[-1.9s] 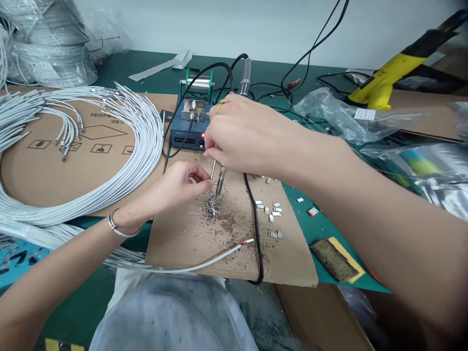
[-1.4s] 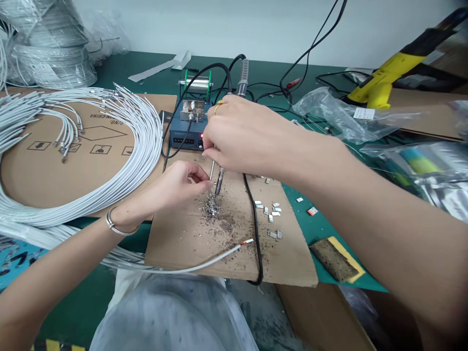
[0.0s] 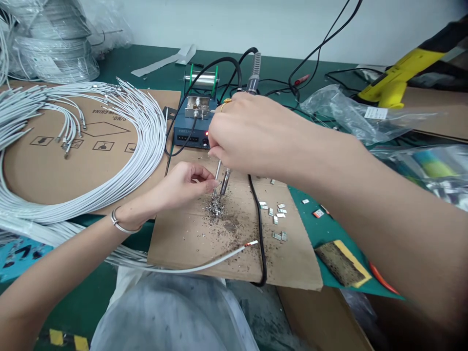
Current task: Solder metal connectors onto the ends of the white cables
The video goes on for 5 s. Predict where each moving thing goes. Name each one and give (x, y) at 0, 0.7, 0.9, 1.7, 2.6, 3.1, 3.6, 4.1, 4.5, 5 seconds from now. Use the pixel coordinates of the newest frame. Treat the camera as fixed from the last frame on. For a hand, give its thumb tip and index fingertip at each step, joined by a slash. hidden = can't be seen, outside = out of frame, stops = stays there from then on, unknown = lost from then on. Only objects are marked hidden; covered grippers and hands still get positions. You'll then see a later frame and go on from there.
right hand: (226, 139)/(214, 140) (219, 143)/(216, 147) (222, 142)/(217, 148) (231, 138)/(214, 145) (228, 138)/(213, 143) (228, 137)/(214, 144) (228, 136)/(212, 143) (225, 139)/(218, 149) (226, 139)/(218, 150) (227, 137)/(211, 142)

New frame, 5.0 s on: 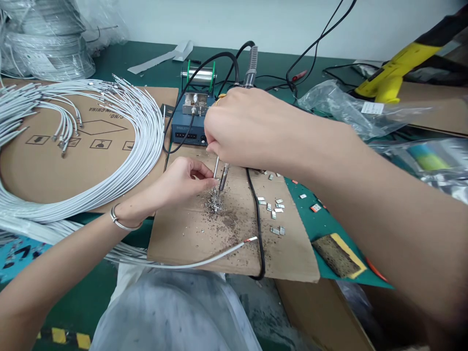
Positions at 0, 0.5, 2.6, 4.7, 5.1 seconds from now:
flat brown cleaning sponge: (336, 255) (336, 255) (336, 255) (235, 186) (239, 200)
left hand: (219, 182)/(214, 187) (219, 182)/(213, 188) (205, 195)/(195, 200) unknown
right hand: (224, 132)/(209, 138) (220, 132)/(205, 133) (382, 247)/(377, 244) (231, 187)/(239, 196) (233, 198)/(233, 200)

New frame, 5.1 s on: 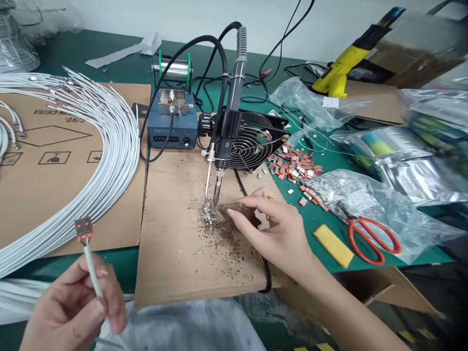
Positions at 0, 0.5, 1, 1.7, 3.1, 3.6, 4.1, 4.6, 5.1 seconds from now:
white cable with orange and metal connector: hidden hidden (200, 263) (188, 217) stops
flat brown cleaning sponge: (237, 214) (269, 221) (293, 231) (331, 247) stops
right hand: (230, 211)/(230, 212) (265, 222)/(260, 217) unknown

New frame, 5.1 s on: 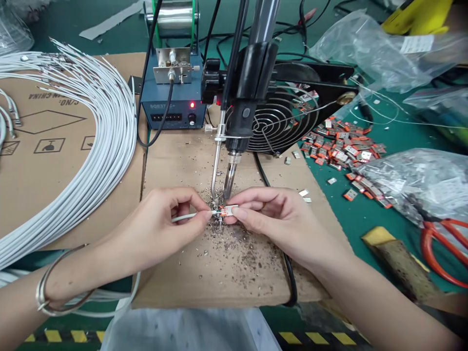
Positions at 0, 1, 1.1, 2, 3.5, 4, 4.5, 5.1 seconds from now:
white cable with orange and metal connector: (190, 215) (190, 214) (190, 215) (190, 217) (191, 215) (252, 345) hidden hidden
left hand: (208, 215)/(211, 223) (208, 211)/(209, 220) (208, 212)/(210, 221) (208, 215)/(207, 222) (205, 213)/(206, 220) outside/(230, 348) unknown
right hand: (228, 211)/(229, 206) (228, 209)/(227, 205) (228, 210)/(228, 206) (217, 219)/(224, 209) (224, 216)/(225, 208) unknown

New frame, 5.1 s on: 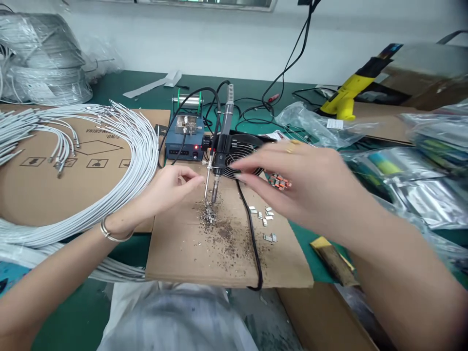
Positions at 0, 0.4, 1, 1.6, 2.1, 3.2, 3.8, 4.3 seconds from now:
left hand: (204, 178)/(200, 187) (207, 195)/(206, 200) (210, 194)/(205, 202) (209, 195)/(204, 202) (208, 194)/(203, 202) (209, 193)/(203, 200) (211, 194)/(205, 200) (206, 161)/(201, 171)
right hand: (243, 176)/(231, 176) (200, 158)/(202, 160) (196, 157)/(196, 161) (196, 153)/(206, 158) (201, 153)/(197, 156) (203, 163)/(204, 168) (196, 157)/(204, 163) (221, 149)/(215, 156)

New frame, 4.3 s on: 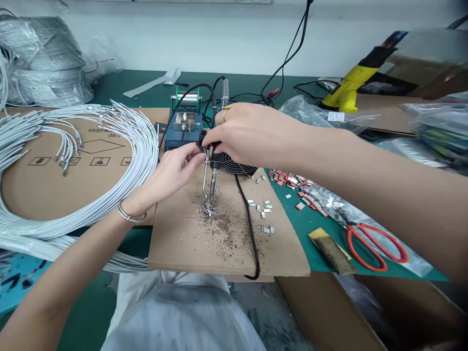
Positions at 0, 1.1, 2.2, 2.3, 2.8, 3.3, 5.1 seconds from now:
left hand: (203, 155)/(199, 166) (205, 178)/(199, 184) (206, 187)/(204, 193) (206, 187)/(204, 193) (207, 188)/(204, 193) (207, 187)/(205, 193) (208, 155)/(200, 164)
right hand: (217, 143)/(211, 150) (219, 139)/(210, 146) (201, 154)/(205, 155) (201, 154)/(205, 154) (202, 153)/(205, 154) (200, 147)/(199, 148) unknown

